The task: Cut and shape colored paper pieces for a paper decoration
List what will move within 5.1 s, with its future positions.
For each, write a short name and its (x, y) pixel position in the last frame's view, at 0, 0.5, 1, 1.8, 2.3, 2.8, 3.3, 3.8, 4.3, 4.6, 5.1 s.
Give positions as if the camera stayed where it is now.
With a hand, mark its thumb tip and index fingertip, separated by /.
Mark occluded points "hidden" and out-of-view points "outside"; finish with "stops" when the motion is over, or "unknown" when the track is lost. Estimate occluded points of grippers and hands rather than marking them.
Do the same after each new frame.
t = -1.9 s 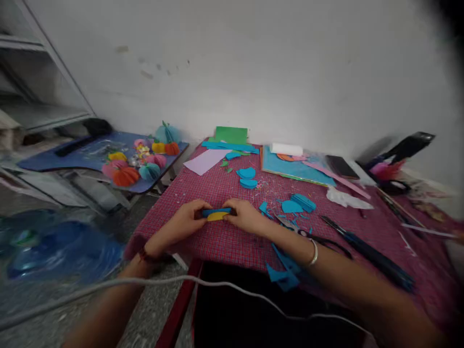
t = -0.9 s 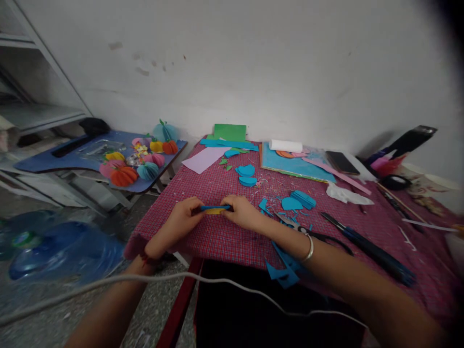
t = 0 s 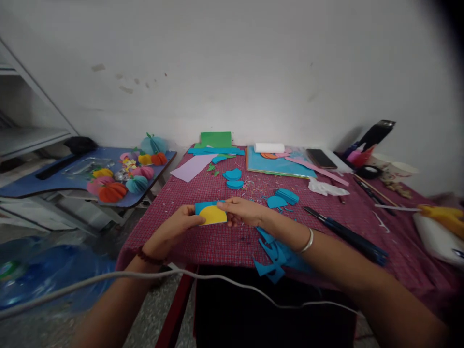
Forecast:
yellow semicircle template with blue paper stack: (212, 213) (215, 219) (214, 221) (215, 221) (216, 221) (231, 207) (248, 199) (261, 193) (251, 180) (250, 185) (248, 199)
black scissors: (299, 229) (299, 229) (299, 229) (299, 229) (299, 229) (299, 229) (299, 229) (292, 231) (285, 232) (290, 232) (275, 232)
left hand: (206, 221)/(211, 217) (207, 224)/(207, 227) (204, 230)/(208, 227) (207, 230)/(206, 230) (206, 227)/(205, 228) (231, 217)/(222, 231) (244, 205)/(240, 225) (268, 201)/(260, 213) (262, 184)/(254, 185) (261, 186)/(255, 185) (262, 200)/(260, 199)
right hand: (214, 205)/(220, 217) (224, 219)/(225, 223) (224, 222)/(223, 223) (222, 221)/(224, 224) (224, 220)/(226, 223) (236, 215)/(238, 215) (255, 207)/(259, 215) (276, 200)/(278, 209) (317, 248)/(301, 234) (321, 244)/(308, 231) (320, 281)/(292, 224)

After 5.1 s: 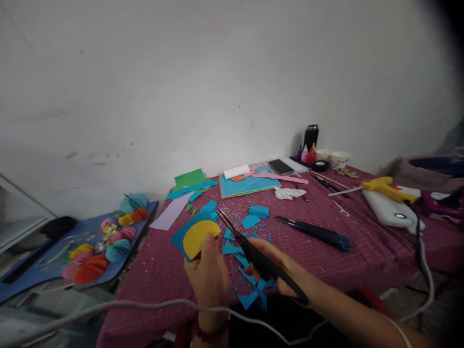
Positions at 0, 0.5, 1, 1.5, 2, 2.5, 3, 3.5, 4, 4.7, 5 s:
yellow semicircle template with blue paper stack: (198, 236) (203, 234) (204, 234) (206, 233) (199, 233) (206, 236) (207, 235) (207, 234) (206, 229) (203, 223) (203, 221)
black scissors: (254, 254) (246, 260) (246, 262) (246, 263) (250, 261) (250, 263) (251, 264) (253, 265) (254, 261) (256, 259) (256, 257)
left hand: (209, 233)/(210, 232) (212, 229)/(215, 228) (214, 229)/(214, 230) (213, 229)/(216, 230) (208, 230)/(204, 230) (214, 233)/(209, 233) (215, 233)/(211, 232) (214, 232)/(211, 232) (217, 232)/(211, 227) (211, 226)/(205, 218) (211, 224)/(206, 214)
right hand: (266, 293)/(245, 244) (254, 284)/(236, 247) (244, 284)/(238, 249) (246, 283)/(238, 249) (259, 275)/(237, 248) (249, 278)/(234, 249) (247, 278)/(235, 248) (250, 278)/(237, 251) (251, 277)/(238, 249) (254, 275)/(238, 247) (255, 272)/(239, 246)

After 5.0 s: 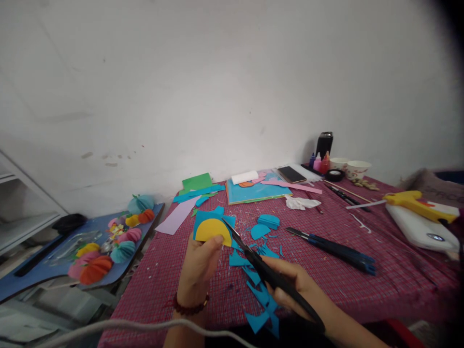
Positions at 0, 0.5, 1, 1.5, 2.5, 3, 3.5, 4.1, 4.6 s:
yellow semicircle template with blue paper stack: (213, 230) (212, 231) (224, 255) (225, 256) (218, 258) (218, 262) (220, 267) (234, 280) (236, 281)
black scissors: (265, 271) (266, 272) (266, 273) (265, 277) (262, 274) (266, 276) (272, 278) (279, 284) (282, 283)
left hand: (222, 234)/(216, 222) (221, 236)/(219, 229) (233, 262)/(233, 258) (233, 264)/(233, 258) (225, 267)/(226, 260) (225, 271)/(226, 265) (226, 277)/(237, 271) (234, 295)/(247, 291) (237, 296)/(246, 290)
right hand: (269, 293)/(249, 260) (275, 295)/(248, 268) (282, 300)/(250, 272) (272, 302)/(249, 265) (273, 300)/(244, 269) (274, 302)/(249, 270) (280, 305)/(254, 271) (289, 314)/(253, 274) (288, 310)/(255, 274)

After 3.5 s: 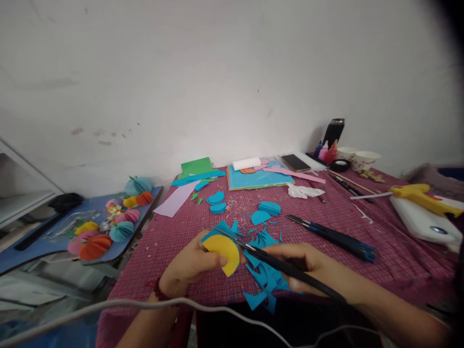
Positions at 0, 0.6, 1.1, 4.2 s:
yellow semicircle template with blue paper stack: (223, 250) (236, 264) (238, 264) (210, 197)
black scissors: (276, 263) (284, 269) (287, 269) hidden
left hand: (229, 261)/(239, 255) (236, 278)/(249, 275) (239, 278)/(248, 273) (209, 196)/(206, 197)
right hand: (285, 290)/(257, 256) (295, 299)/(256, 259) (294, 296)/(258, 259) unknown

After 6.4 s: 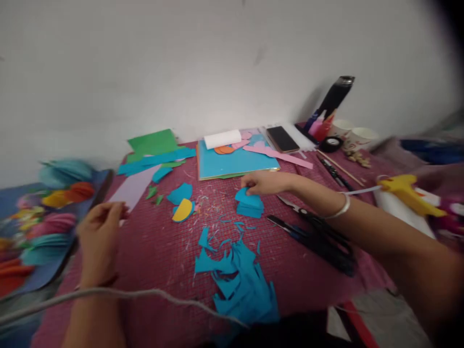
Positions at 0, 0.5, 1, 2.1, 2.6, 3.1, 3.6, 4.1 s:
small stack of blue paper semicircles: (245, 195) (250, 205) (246, 202) (256, 209) stops
thick stack of blue paper semicircles: (250, 207) (252, 212) (246, 205) (257, 218) stops
pile of blue paper scraps: (241, 283) (241, 283) (241, 283) (237, 267) (224, 277) (222, 258) (211, 258) (208, 274)
left hand: (129, 207)/(130, 206) (152, 191)/(154, 191) (142, 179)/(147, 180) outside/(294, 311) (254, 269)/(240, 274) (238, 245)/(229, 236) (224, 244)/(230, 236) (211, 259)/(219, 263)
right hand: (251, 196)/(249, 197) (251, 206)/(243, 188) (247, 204)/(244, 201) (255, 217)/(254, 219) stops

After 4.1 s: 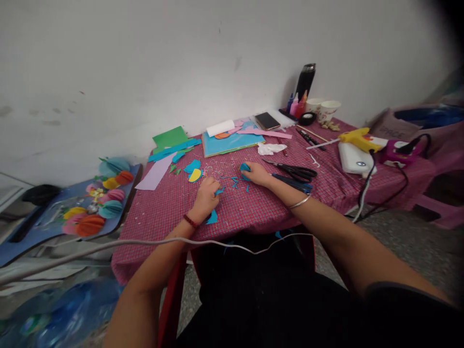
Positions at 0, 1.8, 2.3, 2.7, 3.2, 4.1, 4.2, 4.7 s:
thick stack of blue paper semicircles: (246, 174) (247, 171) (247, 172) (239, 167) stops
pile of blue paper scraps: (212, 205) (151, 213) stops
blue paper offcut with curved notch: hidden hidden hidden hidden (157, 185) (180, 200) stops
left hand: (213, 193)/(218, 194) (227, 248)/(236, 258) (171, 186)/(174, 190) (180, 174)/(177, 167) (163, 177)/(167, 182) (170, 173)/(171, 174) (168, 172)/(169, 174) (213, 173)/(214, 174)
right hand: (243, 172)/(244, 174) (243, 169)/(243, 171) (243, 171)/(240, 172) (235, 166)/(233, 168) (236, 170)/(236, 173) (235, 171)/(235, 174) (235, 171)/(235, 174) (234, 169)/(232, 172)

